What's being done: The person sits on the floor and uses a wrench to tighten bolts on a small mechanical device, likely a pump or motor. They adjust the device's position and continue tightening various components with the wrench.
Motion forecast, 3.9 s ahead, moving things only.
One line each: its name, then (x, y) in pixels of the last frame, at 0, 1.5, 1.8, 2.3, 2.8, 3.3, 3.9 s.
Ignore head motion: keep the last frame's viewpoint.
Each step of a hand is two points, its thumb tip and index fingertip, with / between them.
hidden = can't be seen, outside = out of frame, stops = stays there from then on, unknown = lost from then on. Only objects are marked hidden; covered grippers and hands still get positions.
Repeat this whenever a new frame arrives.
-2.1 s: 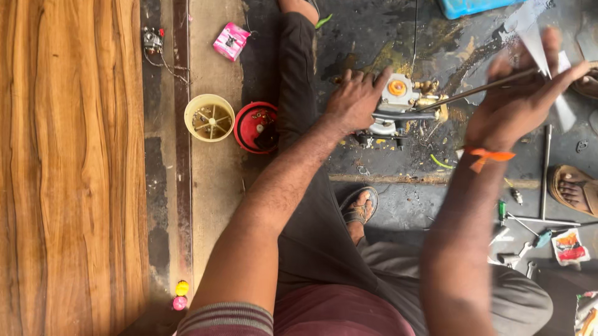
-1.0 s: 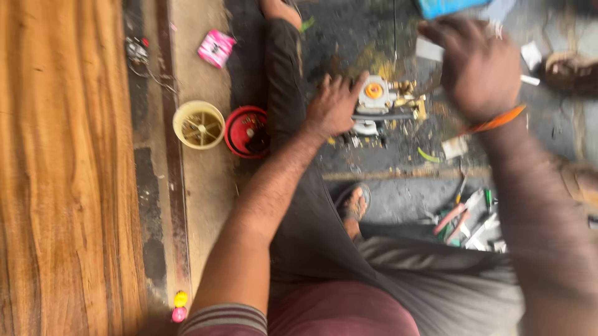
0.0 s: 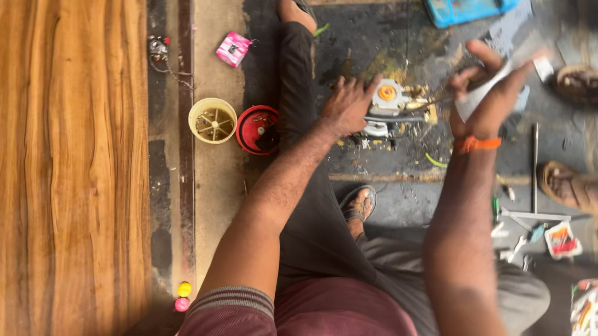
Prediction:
steel T-handle socket wrench: (467, 90) (475, 81) (464, 101) (459, 110) (460, 95) (457, 102) (482, 119)
metal sprayer pump with orange cap and brass fittings: (384, 107) (382, 109) (382, 114) (381, 110) (379, 115) (380, 111) (375, 116)
left hand: (360, 120)/(377, 72) (361, 122)/(376, 73) (361, 125)/(376, 76) (360, 124)/(376, 77) (358, 127)/(373, 77) (361, 130)/(376, 80) (362, 134)/(367, 86)
right hand: (521, 61)/(480, 40) (483, 90)/(521, 70) (493, 71)/(470, 72) (481, 91)/(466, 73) (451, 94)/(522, 96) (492, 81)/(469, 67) (568, 88)/(515, 94)

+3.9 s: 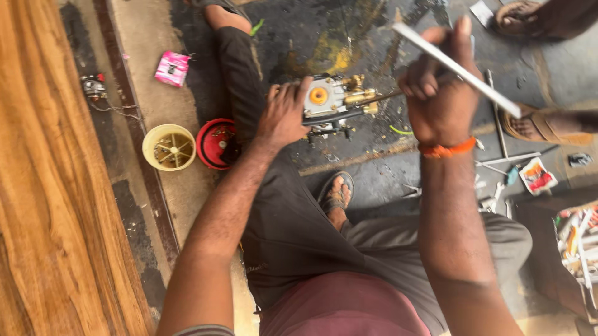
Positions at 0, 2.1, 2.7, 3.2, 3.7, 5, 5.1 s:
steel T-handle socket wrench: (419, 86) (390, 169) stops
small steel spanner: hidden hidden (524, 215) (524, 215) (495, 206) (371, 125) (338, 123)
metal sprayer pump with orange cap and brass fittings: (320, 105) (319, 117) (319, 117) (319, 117) (319, 117) (338, 70) (336, 71)
left hand: (316, 125)/(306, 77) (174, 152)/(176, 149) (217, 135)/(204, 127) (254, 158)/(223, 141) (253, 153)/(219, 132) (312, 93)/(309, 54) (310, 90)/(310, 53)
right hand: (483, 41)/(437, 58) (386, 233)/(398, 210) (432, 245)/(441, 236) (487, 228)/(505, 221) (497, 226)/(500, 226) (382, 140)/(377, 140) (338, 126)/(339, 130)

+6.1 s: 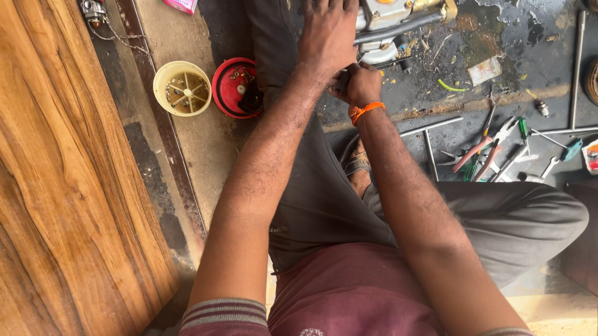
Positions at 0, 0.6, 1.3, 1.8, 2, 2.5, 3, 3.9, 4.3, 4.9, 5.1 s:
metal sprayer pump with orange cap and brass fittings: (385, 21) (380, 28) (367, 25) (371, 27) (375, 29) (368, 25) (371, 20) (370, 22) (369, 22) (363, 23) (361, 21)
left hand: (353, 41)/outside (350, 57)/(350, 12) (343, 56)/(340, 11) (345, 55)/(342, 11) (346, 58)/(342, 15) (343, 60)/(338, 15) (344, 48)/(339, 3) (344, 50)/(336, 3) (341, 49)/(333, 4) (337, 50)/(326, 4) (336, 48)/(325, 4)
right hand: (354, 64)/(346, 63) (363, 62)/(350, 77) (354, 85)/(345, 87) (345, 69)/(329, 69) (361, 67)/(343, 71) (362, 85)/(347, 90) (345, 62)/(326, 66) (346, 75)/(338, 76) (353, 57)/(340, 61) (346, 77)/(338, 77) (336, 70)/(327, 66)

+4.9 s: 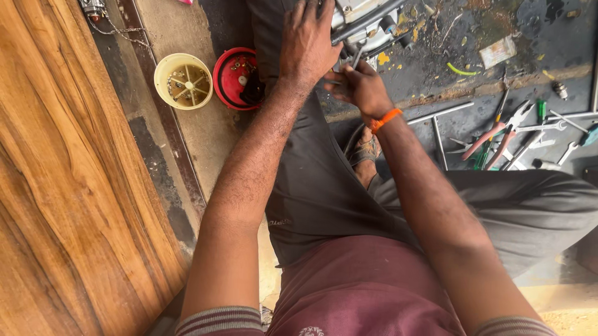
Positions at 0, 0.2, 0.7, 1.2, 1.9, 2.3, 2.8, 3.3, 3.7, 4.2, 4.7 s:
small steel spanner: (356, 61) (344, 57) (374, 42) (350, 55) (345, 49) (348, 53) (371, 51) (351, 63) (344, 50) stops
right hand: (349, 69)/(340, 69) (338, 61)/(329, 58) (377, 53)/(367, 71) (344, 58)/(341, 50) (334, 53)/(330, 47) (343, 47)/(335, 53) (374, 55)/(364, 70) (354, 67)/(349, 72) (337, 56)/(334, 48) (332, 53)/(329, 45) (349, 46)/(341, 47)

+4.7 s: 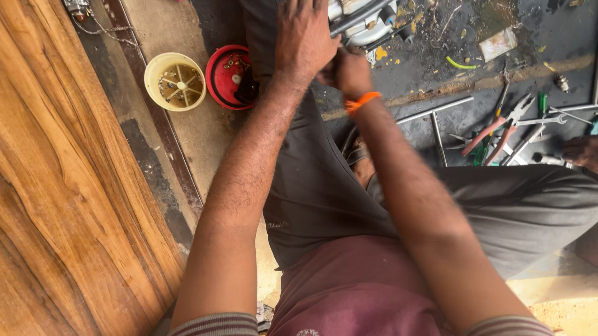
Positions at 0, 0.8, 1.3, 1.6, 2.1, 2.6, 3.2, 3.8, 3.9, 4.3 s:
small steel spanner: (341, 45) (339, 55) (371, 50) (360, 64) hidden hidden (374, 56) (380, 49) (381, 48) (385, 43)
right hand: (345, 44)/(336, 46) (331, 66)/(331, 65) (370, 52)/(364, 62) (357, 69)/(354, 70) (320, 49)/(320, 42) (327, 40)/(319, 33) (377, 76)/(372, 76) (330, 52)/(332, 41) (330, 40)/(327, 35) (385, 49)/(384, 54)

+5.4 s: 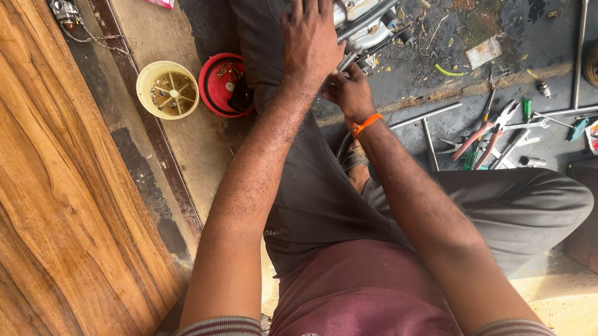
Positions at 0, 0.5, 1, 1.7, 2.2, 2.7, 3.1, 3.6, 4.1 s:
small steel spanner: (347, 63) hidden hidden hidden hidden (398, 30) (345, 72) hidden hidden
right hand: (335, 69)/(334, 69) (333, 45)/(326, 44) (323, 45)/(331, 43) (335, 42)/(334, 42) (337, 38)/(319, 43) (404, 52)/(408, 59) (344, 78)/(336, 78) (327, 50)/(328, 48) (330, 49)/(333, 45)

